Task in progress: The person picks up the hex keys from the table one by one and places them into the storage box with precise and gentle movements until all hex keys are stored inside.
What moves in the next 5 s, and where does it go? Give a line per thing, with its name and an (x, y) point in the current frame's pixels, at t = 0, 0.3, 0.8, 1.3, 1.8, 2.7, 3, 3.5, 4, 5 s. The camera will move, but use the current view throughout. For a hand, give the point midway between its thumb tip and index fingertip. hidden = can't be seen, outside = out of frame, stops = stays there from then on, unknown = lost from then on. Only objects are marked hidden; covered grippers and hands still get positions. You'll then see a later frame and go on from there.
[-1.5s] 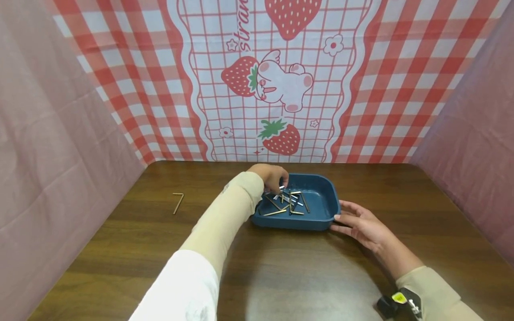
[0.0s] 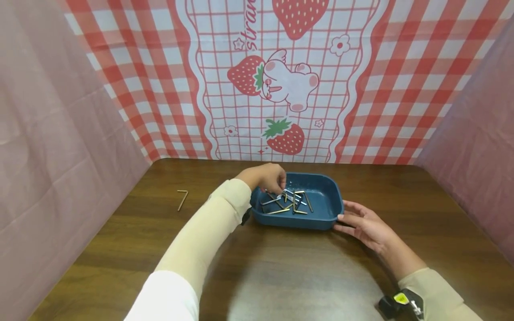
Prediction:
gold hex key: (183, 199) (183, 199) (183, 199) (183, 199) (183, 199) (183, 199) (183, 199) (183, 199) (184, 197) (193, 189)
left hand: (284, 190) (286, 193) (280, 194) (268, 192) (246, 191) (198, 197) (190, 198) (189, 196) (192, 194) (198, 190)

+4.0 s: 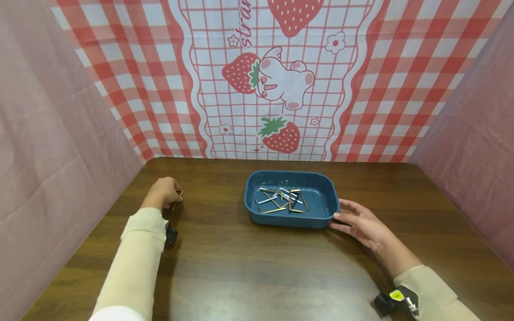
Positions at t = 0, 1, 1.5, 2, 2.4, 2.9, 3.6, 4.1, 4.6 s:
gold hex key: (178, 197) (187, 189) (206, 182) (226, 177) (241, 179) (259, 179) (284, 185) (290, 189) hidden
left hand: (187, 194) (193, 190) (211, 182) (231, 178) (246, 178) (265, 181) (286, 189) (290, 191) (291, 197)

